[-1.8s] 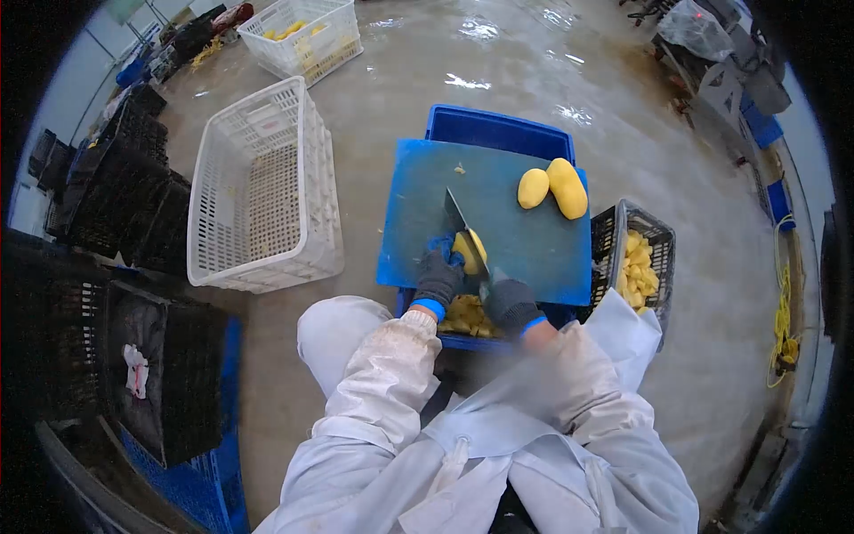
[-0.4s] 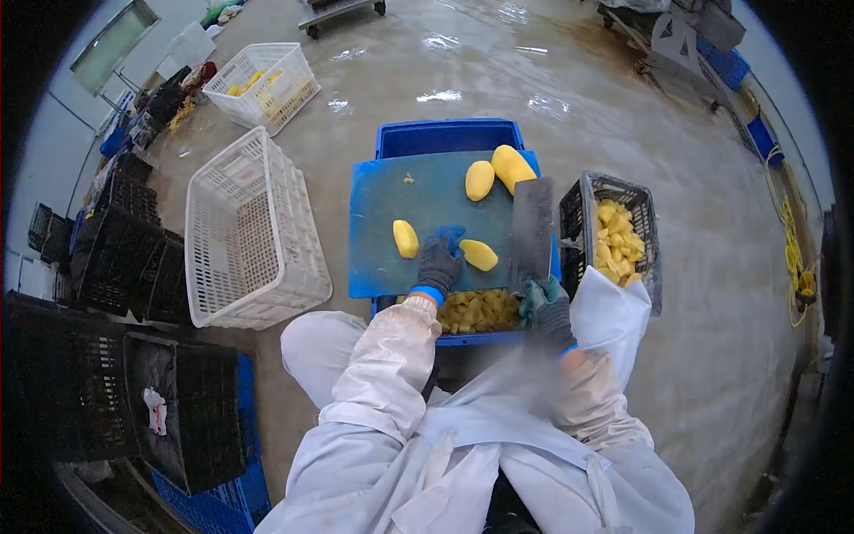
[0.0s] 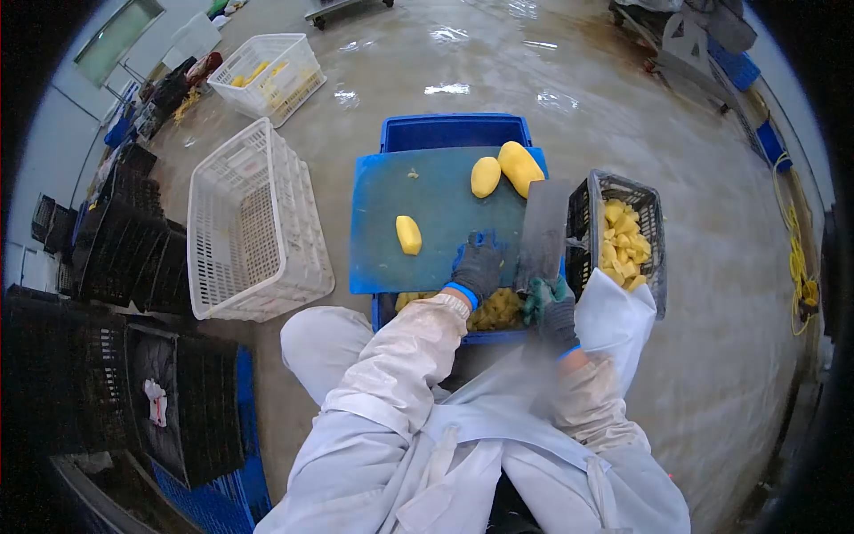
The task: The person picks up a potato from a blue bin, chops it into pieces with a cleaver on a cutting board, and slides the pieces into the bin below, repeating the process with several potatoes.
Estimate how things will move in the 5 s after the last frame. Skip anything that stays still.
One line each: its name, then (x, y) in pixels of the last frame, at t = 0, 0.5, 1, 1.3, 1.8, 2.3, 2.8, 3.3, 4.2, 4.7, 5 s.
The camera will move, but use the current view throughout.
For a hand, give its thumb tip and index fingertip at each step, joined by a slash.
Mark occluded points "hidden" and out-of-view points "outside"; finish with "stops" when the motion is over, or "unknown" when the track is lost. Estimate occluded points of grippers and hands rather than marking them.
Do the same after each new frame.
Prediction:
steel cleaver: (543, 231) (478, 243) (474, 243) (462, 231) (464, 226) (504, 217) (437, 232) (432, 224) (434, 234) (430, 241) (443, 252)
peeled potato: (469, 254) (453, 257) (453, 257) (452, 254) (453, 253) (404, 227) (429, 249) (427, 243) (444, 255) stops
left hand: (500, 274)/(499, 241) (448, 271)/(440, 252) (449, 265)/(447, 250) (447, 263)/(444, 248) (451, 258)/(443, 237) (431, 247)/(419, 226) (422, 255)/(418, 233) (423, 253)/(416, 236) (463, 298)/(453, 266) (466, 304)/(458, 267) (464, 305)/(456, 269)
right hand: (537, 281)/(537, 280) (490, 292)/(493, 285) (482, 289)/(484, 287) (460, 284)/(471, 277) (467, 277)/(475, 270) (502, 275)/(502, 260) (441, 280)/(453, 276) (428, 277)/(437, 272) (494, 246)/(490, 233) (481, 248)/(484, 238) (499, 259)/(504, 248)

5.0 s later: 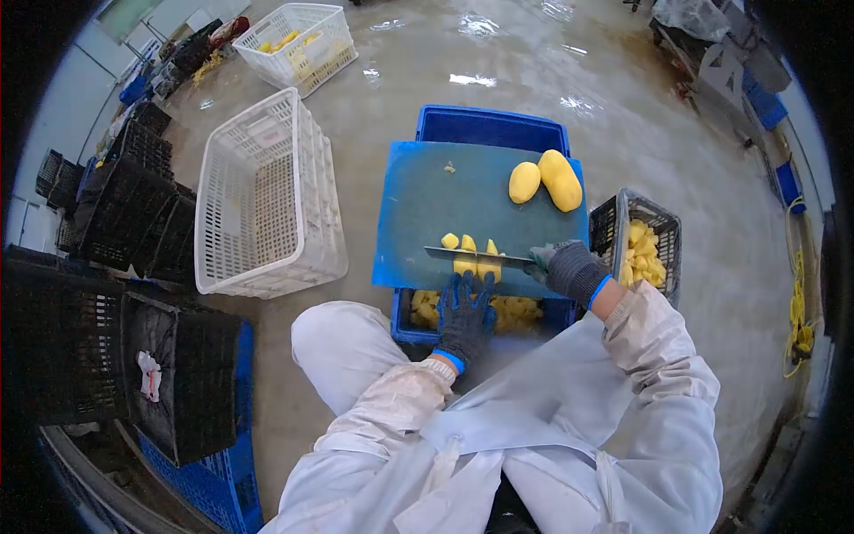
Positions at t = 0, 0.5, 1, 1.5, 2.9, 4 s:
steel cleaver: (478, 256) (473, 238) (502, 280) (531, 335) (496, 255) (577, 248)
peeled potato: (475, 260) (473, 264) (497, 293) hidden hidden hidden
small peeled potato: (524, 182) (524, 182) (524, 182) (524, 182) (480, 262) (494, 248)
left hand: (491, 312)/(490, 276) (484, 308)/(483, 277) (469, 299)/(469, 277) (493, 321)/(489, 311) (477, 261)/(469, 238) (478, 243)/(466, 216)
right hand: (535, 272)/(540, 261) (526, 268)/(527, 257) (553, 301)/(556, 293) (586, 321)/(584, 318) (504, 319)/(517, 311) (570, 294)/(569, 286)

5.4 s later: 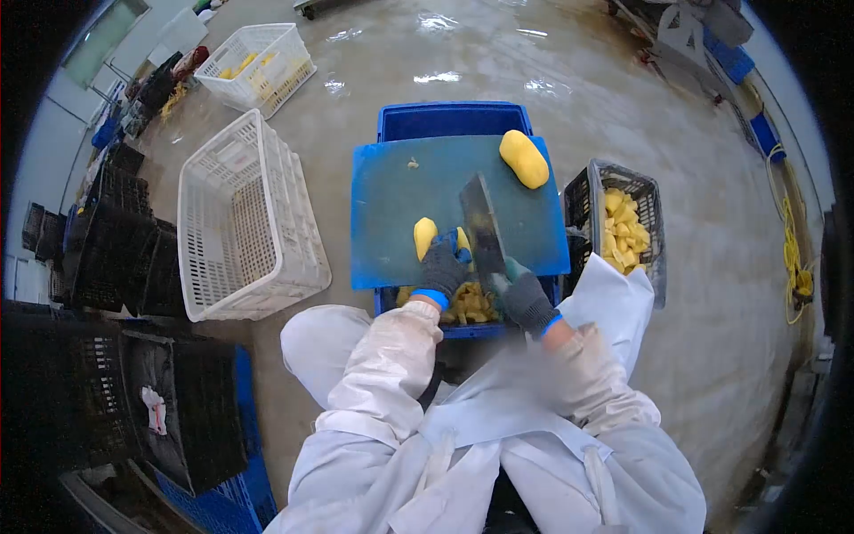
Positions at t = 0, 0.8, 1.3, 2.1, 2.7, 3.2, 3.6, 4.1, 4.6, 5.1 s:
steel cleaver: (483, 227) (496, 228) (531, 227) (446, 244) (447, 246) (465, 202) (450, 223) (462, 233) (452, 235) (461, 246)
small peeled potato: (462, 243) (463, 249) (417, 254) (431, 255) (430, 253) (465, 247) stops
left hand: (466, 251)/(454, 232) (446, 262)/(432, 225) (405, 250)/(414, 227) (424, 261)/(417, 246) (428, 260)/(419, 244) (454, 259)/(437, 238) (463, 269)/(454, 244) (496, 294)/(488, 258) stops
right hand: (494, 276)/(495, 265) (504, 276)/(497, 266) (529, 286)/(524, 274) (455, 290)/(460, 286) (448, 288)/(445, 287) (517, 230)/(509, 214) (507, 227)/(496, 217) (525, 235)/(524, 226) (515, 241)/(517, 231) (523, 247)/(524, 236)

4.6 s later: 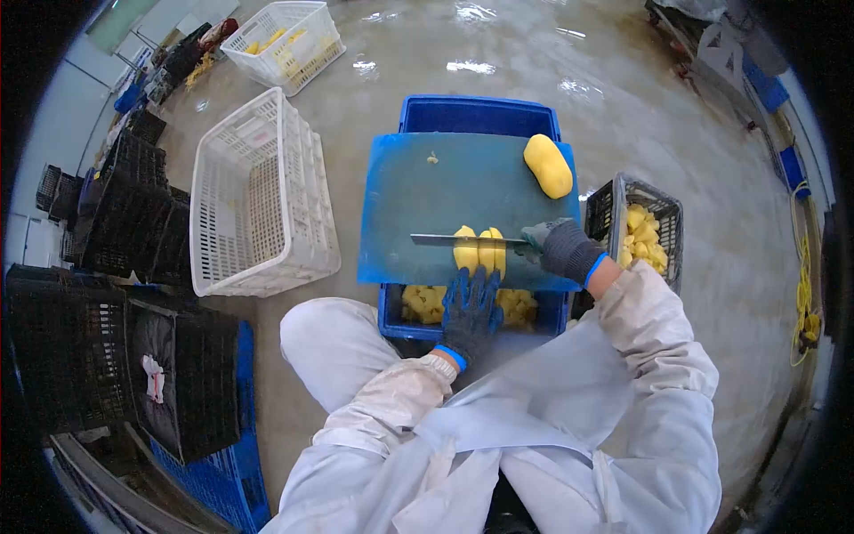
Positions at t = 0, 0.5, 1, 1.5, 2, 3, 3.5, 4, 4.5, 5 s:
steel cleaver: (464, 240) (472, 252) (467, 235) (473, 252) (473, 259) (473, 234) (512, 233) (605, 202) (631, 200) (547, 219)
large peeled potato: (548, 166) (548, 166) (548, 166) (548, 166) (548, 166) (548, 166) (548, 166) (548, 166) (560, 174) (480, 241)
left hand: (498, 310)/(494, 272) (499, 309)/(495, 272) (498, 310)/(494, 274) (498, 310)/(496, 272) (495, 322)/(491, 284) (461, 261)/(458, 236) (468, 262)/(467, 238) (511, 314)/(522, 294) (572, 186)/(563, 155) (478, 248)/(465, 214)
right hand: (528, 254)/(532, 244) (536, 261)/(538, 249) (538, 257)/(542, 243) (535, 261)/(538, 249) (539, 268)/(543, 259) (532, 256)/(533, 247) (549, 287)/(555, 276) (607, 261)/(602, 256) (621, 246)/(612, 246) (552, 285)/(554, 279)

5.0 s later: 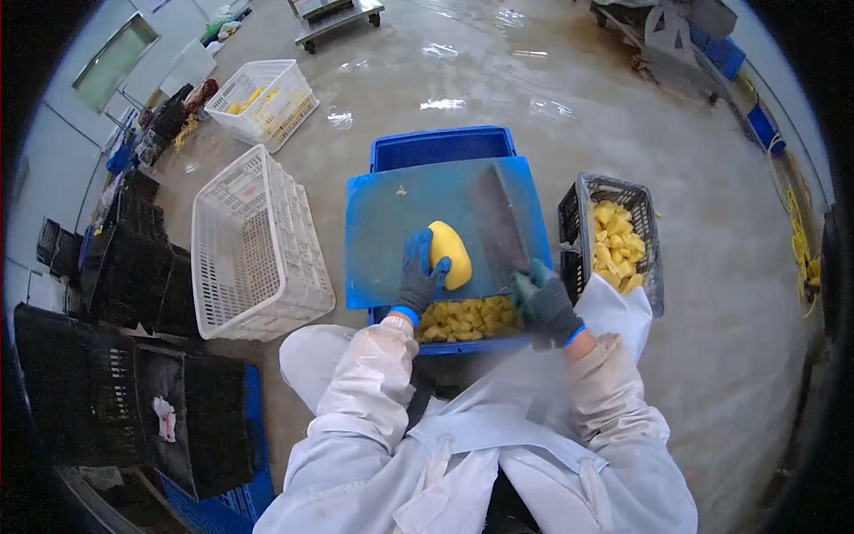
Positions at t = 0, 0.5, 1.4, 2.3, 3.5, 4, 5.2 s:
steel cleaver: (499, 222) (454, 247) (440, 230) (432, 241) (518, 255) (512, 255) (416, 268)
large peeled potato: (448, 255) (446, 255) (444, 251) (398, 254) (382, 253) (389, 252) (401, 283)
left hand: (447, 261)/(431, 233) (442, 259)/(427, 237) (439, 264)/(423, 239) (386, 239)/(388, 228) (364, 245)/(384, 227) (373, 249)/(381, 226) (387, 283)/(393, 278)
right hand: (515, 278)/(517, 274) (473, 299)/(488, 291) (455, 279)/(468, 275) (453, 298)/(455, 285) (515, 299)/(516, 297) (512, 299)/(512, 294) (441, 305)/(449, 296)

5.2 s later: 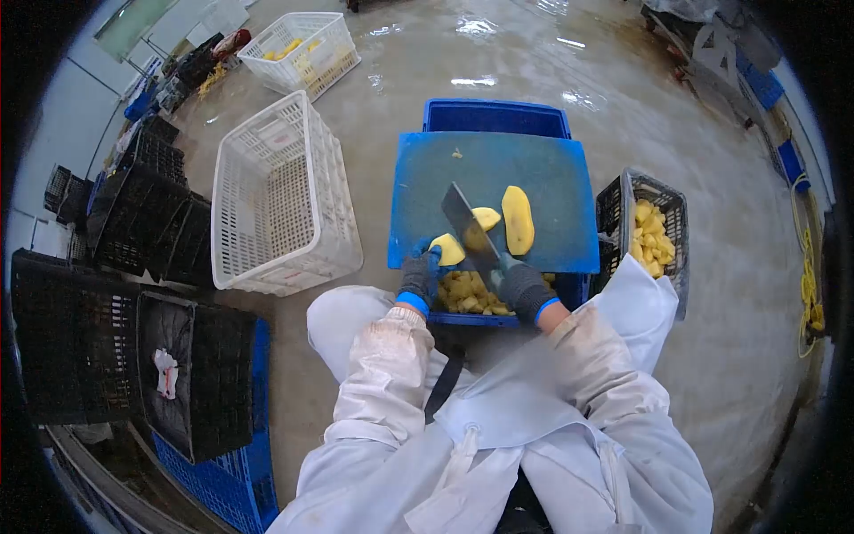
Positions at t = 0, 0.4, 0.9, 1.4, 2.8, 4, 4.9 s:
steel cleaver: (471, 234) (507, 224) (511, 228) (477, 240) (501, 254) (488, 255) (515, 291)
large peeled potato: (450, 247) (451, 230) (447, 241) (447, 239) (473, 243) (465, 250) (458, 233)
left hand: (438, 245)/(443, 241) (441, 231)/(444, 214) (430, 251)/(427, 233) (445, 252)/(433, 234) (477, 259)/(463, 234) (469, 263)/(453, 237) (439, 226)/(439, 210)
right hand: (493, 275)/(501, 267) (522, 272)/(526, 262) (532, 282)/(533, 270) (520, 287)/(525, 276) (526, 310)/(534, 303) (506, 306)/(513, 296) (576, 319)/(572, 301)

